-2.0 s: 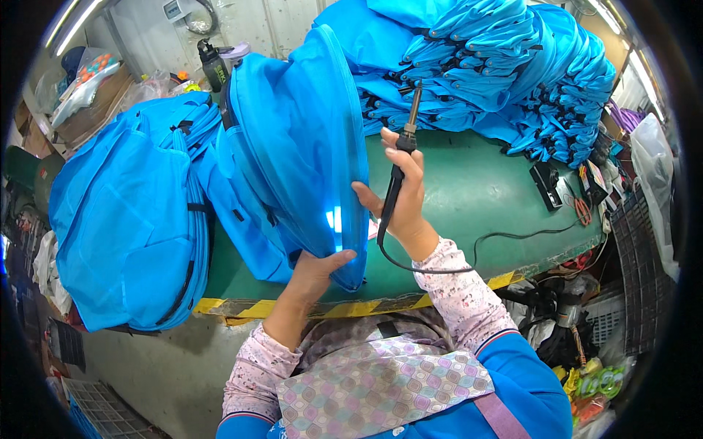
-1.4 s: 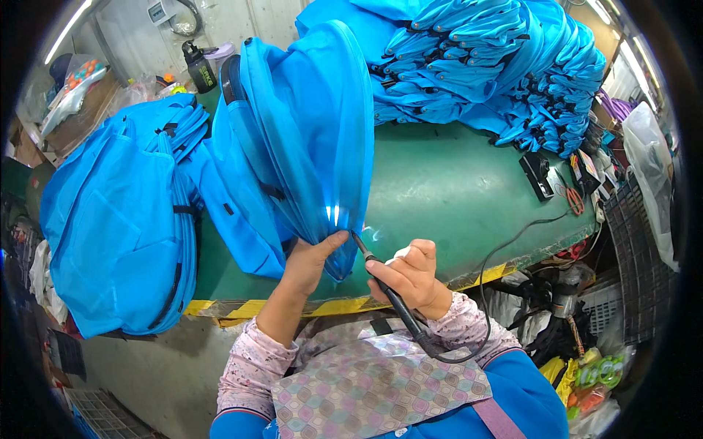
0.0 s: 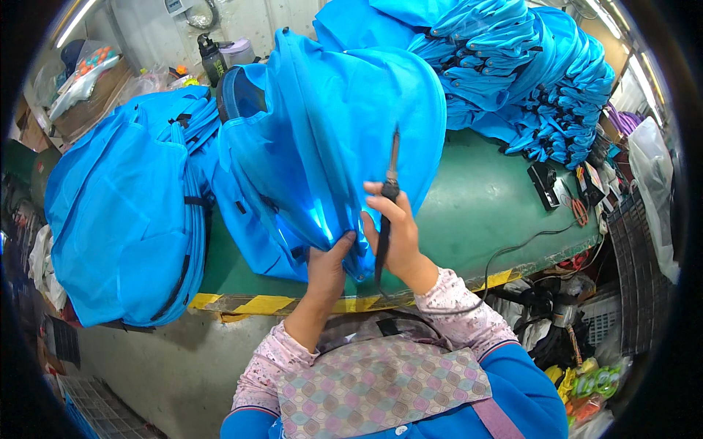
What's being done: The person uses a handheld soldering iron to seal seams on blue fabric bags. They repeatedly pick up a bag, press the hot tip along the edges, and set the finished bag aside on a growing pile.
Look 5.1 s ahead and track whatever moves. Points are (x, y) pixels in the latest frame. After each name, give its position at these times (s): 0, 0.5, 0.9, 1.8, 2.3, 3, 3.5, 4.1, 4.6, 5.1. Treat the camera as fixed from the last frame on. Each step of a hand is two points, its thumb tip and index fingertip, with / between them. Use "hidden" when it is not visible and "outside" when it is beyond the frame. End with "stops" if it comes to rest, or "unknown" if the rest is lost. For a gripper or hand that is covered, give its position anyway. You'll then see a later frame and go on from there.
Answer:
black soldering iron: (388, 206) (392, 281) (429, 241) (522, 185) (439, 173) (423, 285) (392, 299) (379, 228) (391, 287) (385, 265)
blue fabric bag: (327, 154) (332, 147) (333, 153) (306, 169) (290, 186) (332, 154) (336, 154) (329, 159) (349, 147) (362, 139)
left hand: (352, 236)/(339, 213) (352, 233)/(341, 218) (352, 239)/(337, 219) (216, 27)/(222, 11) (291, 85)/(288, 62) (352, 237)/(342, 214) (352, 238)/(332, 208) (337, 269)/(316, 253) (342, 237)/(346, 230) (349, 240)/(346, 236)
right hand: (367, 214)/(368, 199) (368, 267)/(371, 255) (398, 236)/(405, 218) (472, 178)/(516, 157) (386, 178)/(422, 159) (399, 281)/(404, 265) (375, 292)/(378, 284) (369, 247)/(353, 238) (371, 286)/(370, 268) (361, 255)/(353, 241)

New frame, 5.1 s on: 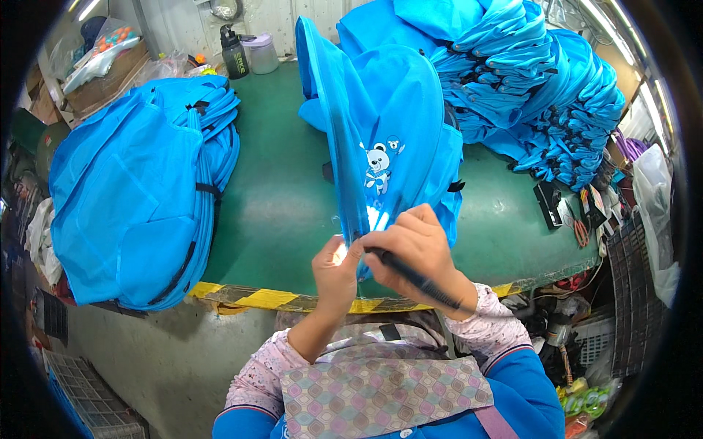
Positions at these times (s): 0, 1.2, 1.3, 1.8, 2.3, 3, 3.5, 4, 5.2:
black soldering iron: (398, 267) (499, 186) (495, 186) (506, 185) (474, 192) (325, 173) (436, 161) (438, 279) (398, 201)
blue fabric bag: (384, 143) outside (452, 0) (434, 18) stops
blue fabric bag: (129, 201) (129, 201) (129, 201) (129, 201) (120, 191) (272, 153) (316, 167) (321, 160) (325, 169)
left hand: (359, 242)/(357, 238) (483, 15)/(465, 1) (488, 25)/(471, 21) (425, 146)/(441, 109) (159, 289)/(151, 250) (249, 41)/(223, 57) (363, 249)/(357, 239) (376, 239)/(377, 218) (332, 254)/(329, 226)
right hand: (374, 256)/(368, 240) (483, 186)/(498, 175) (476, 190)/(493, 178) (498, 181)/(507, 168) (451, 200)/(471, 177) (286, 213)/(304, 165) (398, 168)/(432, 145) (412, 274)/(422, 258) (377, 216)/(386, 194)

